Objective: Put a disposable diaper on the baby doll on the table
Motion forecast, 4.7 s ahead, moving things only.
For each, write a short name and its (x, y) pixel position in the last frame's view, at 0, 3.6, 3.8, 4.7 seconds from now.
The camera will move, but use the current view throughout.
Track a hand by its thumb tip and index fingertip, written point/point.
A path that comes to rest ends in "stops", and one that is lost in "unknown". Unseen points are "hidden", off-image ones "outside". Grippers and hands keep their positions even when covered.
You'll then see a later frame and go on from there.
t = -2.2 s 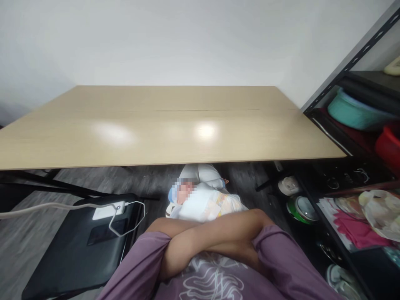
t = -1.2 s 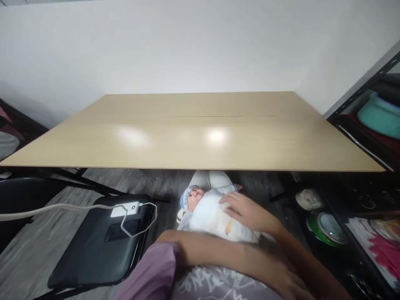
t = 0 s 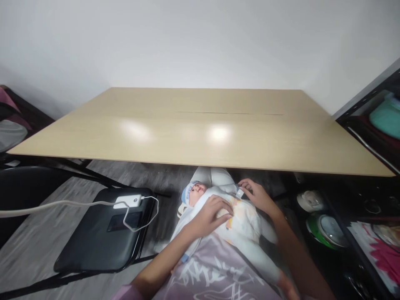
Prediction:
baby doll in white outfit: (219, 218) (223, 228) (225, 228) (221, 241)
white disposable diaper: (241, 218) (225, 176) stops
left hand: (232, 217)/(232, 216) (246, 242)/(255, 232) (245, 242)/(255, 232) (177, 235)/(163, 214)
right hand: (240, 188)/(239, 187) (246, 177)/(244, 178) (249, 180)/(245, 174) (229, 202)/(222, 186)

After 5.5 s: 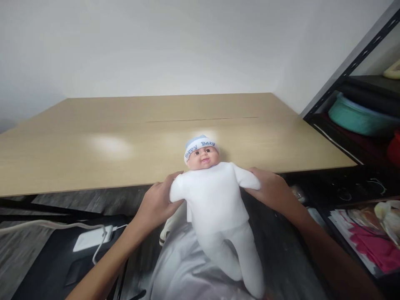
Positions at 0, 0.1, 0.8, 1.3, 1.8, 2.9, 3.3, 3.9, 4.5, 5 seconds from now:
baby doll in white outfit: (217, 215) (216, 207) (200, 158) (195, 130) (194, 111) stops
white disposable diaper: (208, 191) (208, 191) (208, 191) (208, 191) (208, 191) (208, 191) (208, 191) (208, 191) (213, 200) (217, 196)
left hand: (182, 195)/(183, 175) (180, 192)/(180, 173) (174, 154)/(165, 155) (176, 132)/(168, 130) (177, 117)/(169, 112) (167, 123)/(164, 118) (167, 126)/(163, 119) (178, 184)/(180, 185) (214, 199)/(211, 204) (206, 233)/(206, 222)
right hand: (241, 182)/(245, 182) (243, 182)/(245, 179) (230, 152)/(232, 149) (219, 130)/(223, 129) (215, 114)/(221, 113) (226, 122)/(231, 115) (225, 124)/(230, 117) (234, 175)/(232, 167) (217, 197)/(219, 200) (235, 225)/(232, 213)

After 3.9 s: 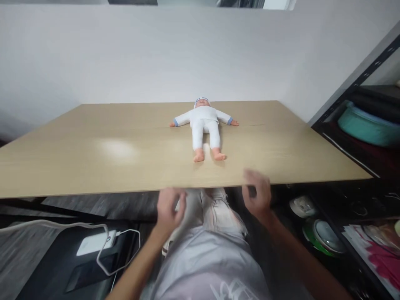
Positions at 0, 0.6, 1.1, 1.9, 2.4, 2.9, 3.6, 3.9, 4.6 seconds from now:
baby doll in white outfit: (204, 120) (204, 120) (204, 120) (204, 120) (204, 120) (204, 120) (204, 120) (203, 120) (197, 110)
white disposable diaper: (218, 212) (219, 211) (227, 212) (215, 202) (214, 203) (212, 188) (206, 184) (205, 182) (210, 173)
left hand: (184, 193)/(187, 194) (220, 210)/(216, 214) (216, 253)/(215, 240) (208, 213)/(206, 208) (207, 219)/(207, 211) (190, 150)/(193, 138) (195, 154)/(217, 147) (206, 152)/(218, 151) (212, 118)/(214, 110)
right hand: (242, 186)/(240, 178) (224, 208)/(225, 211) (247, 244)/(242, 229) (230, 208)/(229, 199) (200, 184)/(200, 168) (199, 182)/(198, 168) (198, 186)/(195, 167) (198, 187)/(194, 168) (198, 159)/(195, 148)

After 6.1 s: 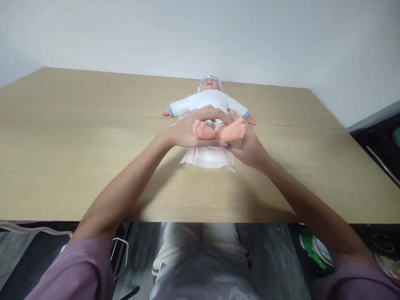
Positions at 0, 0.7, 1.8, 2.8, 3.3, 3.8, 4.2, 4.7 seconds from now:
baby doll in white outfit: (210, 108) (211, 117) (211, 130) stops
white disposable diaper: (209, 153) (209, 153) (212, 143) (208, 114) (211, 132) (218, 136) (216, 137) (214, 136)
left hand: (228, 146)/(233, 130) (181, 160)/(196, 153) (195, 140)/(198, 140) (201, 101)/(202, 107) (194, 121)/(197, 119) (222, 112)/(224, 114) (235, 137)/(232, 129) (234, 140)/(237, 122)
right hand: (223, 142)/(225, 114) (238, 153)/(225, 153) (228, 141)/(227, 146) (220, 105)/(217, 111) (230, 126)/(231, 126) (240, 141)/(245, 141) (238, 142)/(245, 142) (241, 124)/(243, 133)

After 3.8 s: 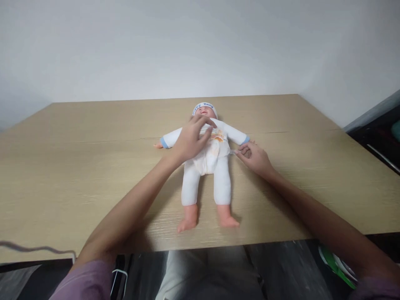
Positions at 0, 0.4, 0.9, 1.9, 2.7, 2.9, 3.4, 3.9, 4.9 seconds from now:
left hand: (211, 129)/(215, 130) (229, 150)/(225, 142) (229, 153)/(229, 135) (224, 152)/(225, 129) (229, 155)/(224, 138) (230, 156)/(225, 139) (220, 148)/(215, 113) (189, 141)/(186, 137) (174, 153)/(165, 160)
right hand: (236, 153)/(241, 152) (233, 154)/(241, 153) (233, 137)/(236, 144) (218, 139)/(223, 143) (238, 142)/(244, 150) (237, 139)/(243, 147) (214, 135)/(219, 141) (221, 157)/(215, 142) (184, 152)/(189, 154)

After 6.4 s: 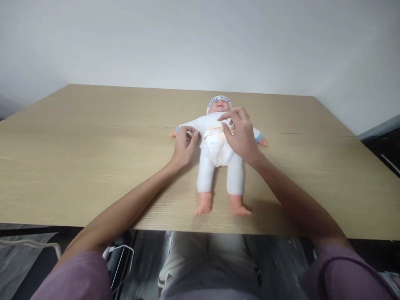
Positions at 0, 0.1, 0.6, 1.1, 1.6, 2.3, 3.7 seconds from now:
left hand: (198, 134)/(196, 135) (203, 146)/(203, 148) (218, 164)/(207, 164) (216, 162)/(209, 164) (216, 161)/(209, 163) (216, 161)/(203, 153) (217, 155)/(215, 159)
right hand: (223, 125)/(219, 123) (225, 139)/(221, 136) (225, 165)/(228, 164) (222, 172)/(222, 163) (221, 170)/(221, 162) (226, 162)/(235, 155) (222, 165)/(231, 166)

